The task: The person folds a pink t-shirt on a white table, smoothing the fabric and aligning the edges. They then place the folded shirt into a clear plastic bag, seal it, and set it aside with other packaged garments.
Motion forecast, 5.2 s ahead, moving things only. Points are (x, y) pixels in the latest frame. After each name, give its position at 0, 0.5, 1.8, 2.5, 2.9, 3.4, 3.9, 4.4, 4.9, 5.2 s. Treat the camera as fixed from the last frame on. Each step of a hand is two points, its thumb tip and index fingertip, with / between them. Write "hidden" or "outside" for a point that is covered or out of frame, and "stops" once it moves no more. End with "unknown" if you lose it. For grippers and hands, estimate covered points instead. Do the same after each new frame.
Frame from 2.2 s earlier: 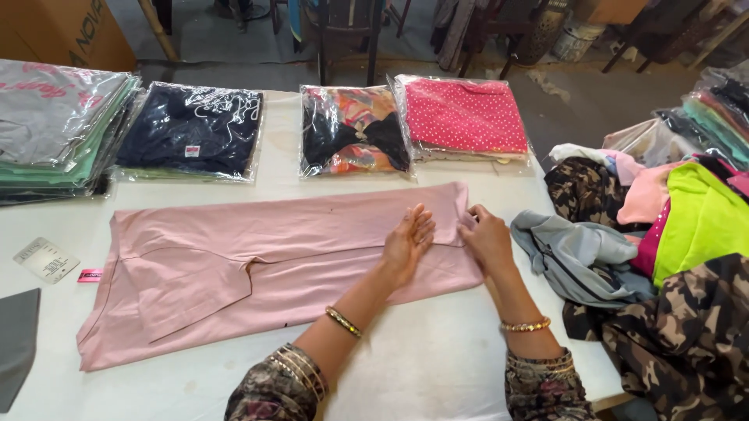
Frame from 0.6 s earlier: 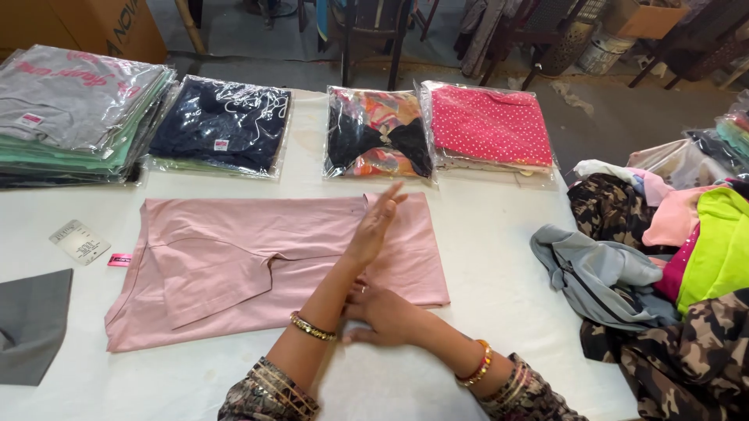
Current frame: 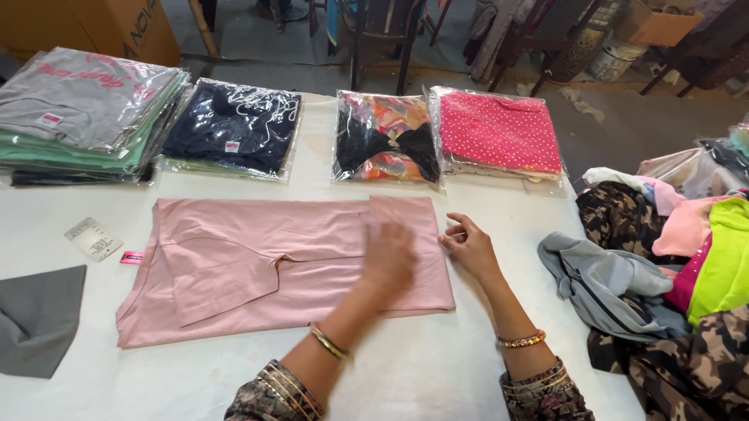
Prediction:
pink t-shirt: (290, 267) (286, 262) (288, 262) (284, 264) (285, 260) (241, 262) (225, 257) (209, 251) (321, 218) (347, 167)
left hand: (417, 258)/(410, 229) (447, 299)/(449, 292) (386, 245)/(375, 206) (445, 296)/(446, 277) (434, 289)/(438, 282) (206, 284)/(208, 270) (136, 310)/(113, 289) (137, 290)/(118, 296) (226, 151)/(228, 131) (267, 197)/(279, 192)
right hand: (441, 236)/(448, 216) (417, 205)/(419, 190) (397, 288)/(387, 285) (449, 224)/(442, 218) (426, 207)/(412, 201) (238, 171)/(231, 166) (164, 201)/(162, 192) (222, 164)/(214, 148) (399, 137)/(400, 116) (431, 194)/(431, 184)

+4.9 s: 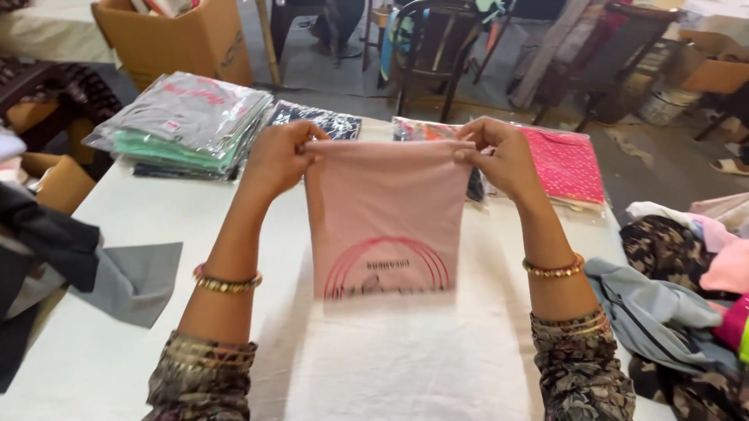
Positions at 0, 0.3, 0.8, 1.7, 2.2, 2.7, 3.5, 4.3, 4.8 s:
pink t-shirt: (386, 220) (412, 179) (398, 264) stops
left hand: (317, 156)/(321, 141) (342, 198)/(353, 195) (330, 260)/(342, 251) (347, 268)/(351, 243) (338, 296)/(344, 281) (398, 316)/(397, 313) (392, 235)/(386, 210) (369, 365)/(370, 317) (394, 292)/(399, 257)
right hand: (460, 156)/(462, 138) (484, 210)/(484, 200) (462, 257)/(460, 251) (451, 281)/(451, 253) (461, 309)/(462, 293) (427, 318)/(426, 310) (407, 240)/(413, 214) (444, 366)/(442, 317) (403, 313)/(402, 266)

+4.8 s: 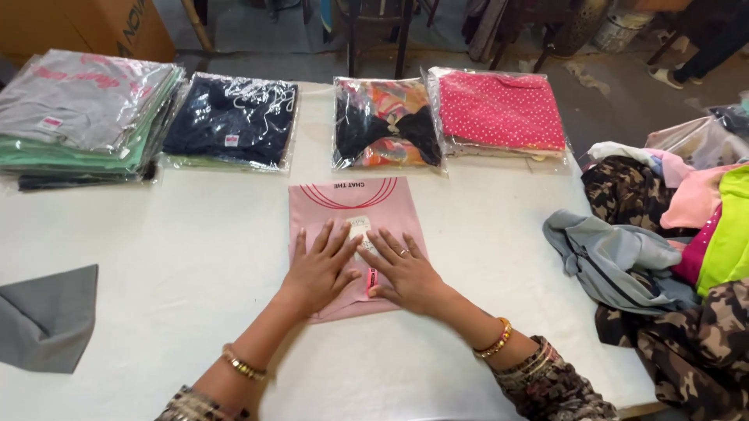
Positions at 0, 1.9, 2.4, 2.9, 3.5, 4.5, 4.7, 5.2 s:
pink t-shirt: (358, 246) (358, 246) (358, 246) (358, 246) (358, 246) (362, 248) (370, 238) (383, 218)
clear plastic bag: hidden hidden hidden (281, 225) (195, 242) (184, 268) stops
right hand: (371, 293)/(363, 244) (369, 303)/(361, 261) (368, 307)/(357, 262) (404, 252)/(407, 232) (403, 245)/(408, 209) (399, 232)/(395, 191) (410, 228)/(396, 196) (417, 223)/(407, 191)

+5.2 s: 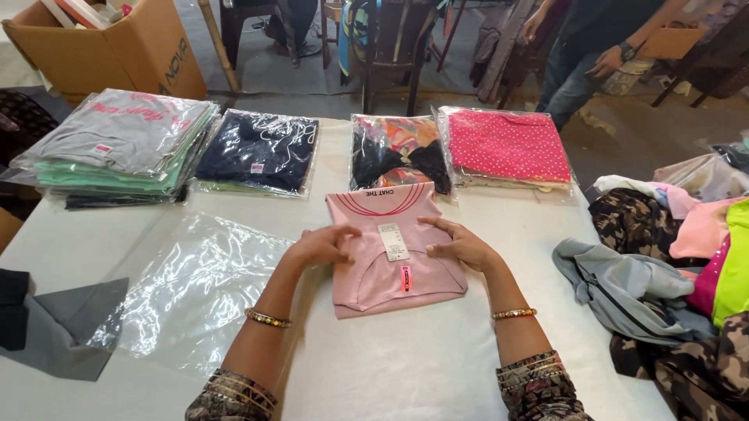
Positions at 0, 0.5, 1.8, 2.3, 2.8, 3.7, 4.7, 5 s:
pink t-shirt: (393, 247) (409, 241) (443, 218) (451, 215) (481, 242) stops
clear plastic bag: (201, 295) (201, 295) (337, 260) (352, 234) (354, 221) (353, 223) (308, 266) (320, 258)
left hand: (350, 262)/(356, 230) (403, 231)/(404, 202) (290, 216)/(272, 204) (399, 274)/(401, 246) (414, 285)/(428, 253) (331, 280)/(370, 249) (335, 207)/(348, 201) (374, 231)/(386, 189)
right hand: (427, 252)/(417, 222) (396, 261)/(408, 213) (448, 228)/(445, 191) (465, 225)/(457, 187) (510, 261)/(495, 225) (508, 263)/(496, 230) stops

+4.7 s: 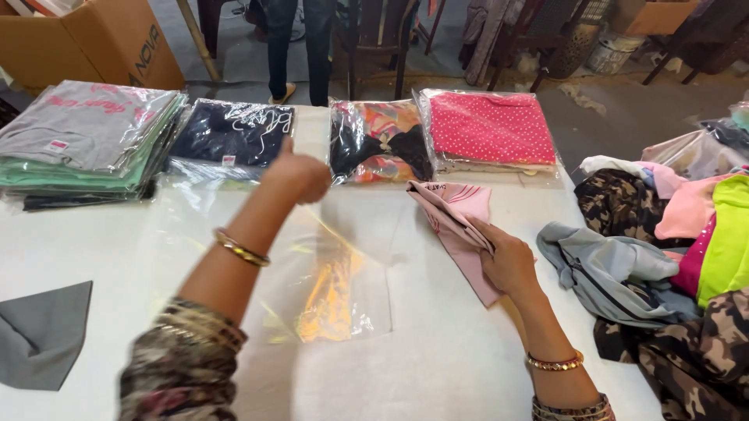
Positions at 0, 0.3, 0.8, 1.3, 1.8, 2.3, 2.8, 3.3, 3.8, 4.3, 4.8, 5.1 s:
pink t-shirt: (461, 234) (460, 230) (460, 227) (408, 278) (402, 291) (405, 292) (407, 293) (404, 288) (404, 273) (395, 269) (353, 256) (360, 262)
clear plastic bag: (281, 257) (293, 249) (296, 244) (296, 240) (289, 225) (281, 232) (284, 232) (286, 231) (286, 231) (288, 233) (309, 232) (298, 238)
left hand: (310, 195)/(324, 189) (352, 218)/(362, 175) (352, 256)/(366, 235) (353, 254)/(369, 231) (350, 257)/(373, 223) (341, 263)/(365, 223) (351, 290)/(380, 255) (387, 344)/(413, 328) (406, 287)/(403, 281) (371, 272)/(359, 239) (367, 258)/(383, 226) (354, 257)/(377, 224)
right hand: (484, 248)/(471, 215) (482, 247)/(469, 215) (488, 253)/(467, 219) (440, 296)/(413, 271) (415, 252)/(403, 229) (351, 305)/(340, 275) (389, 247)/(386, 239) (413, 242)/(425, 230) (413, 272)/(411, 231) (406, 287)/(397, 259) (376, 266)/(374, 258) (397, 247)/(390, 239)

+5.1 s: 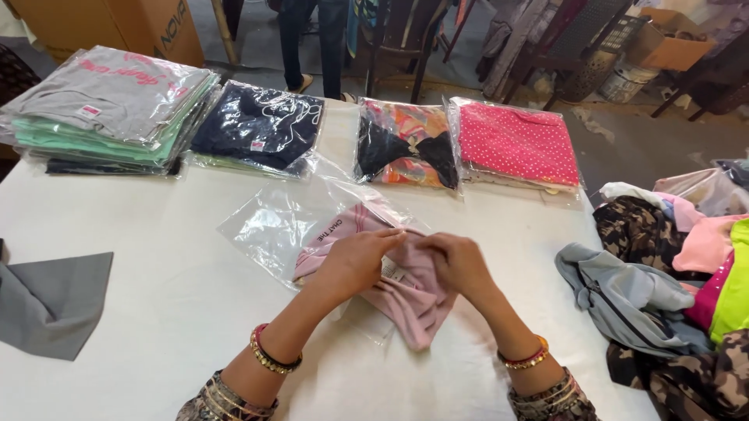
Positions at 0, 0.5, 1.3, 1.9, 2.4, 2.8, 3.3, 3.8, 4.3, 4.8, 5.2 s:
pink t-shirt: (382, 269) (387, 276) (395, 274) (388, 279) (392, 279) (390, 277) (392, 277) (393, 281) (394, 277) (388, 270) (385, 269)
clear plastic bag: (322, 239) (327, 231) (329, 225) (321, 228) (324, 228) (322, 225) (324, 228) (325, 231) (337, 232) (343, 227) (343, 227)
left hand: (378, 264)/(405, 233) (391, 277)/(413, 242) (342, 249)/(354, 230) (310, 243)/(315, 231) (310, 244)/(316, 235) (310, 245)/(314, 235) (308, 244)/(312, 233) (319, 253)/(321, 242) (328, 273)/(337, 247) (394, 347)/(414, 339) (404, 342)/(409, 331)
right hand: (420, 259)/(414, 250) (369, 338)/(362, 308) (375, 294)/(349, 268) (355, 289)/(353, 274) (336, 270)/(321, 259) (319, 280)/(324, 265) (323, 261)/(318, 262) (362, 277)/(352, 239) (372, 254)/(370, 222) (459, 273)/(465, 241) (466, 278)/(454, 258)

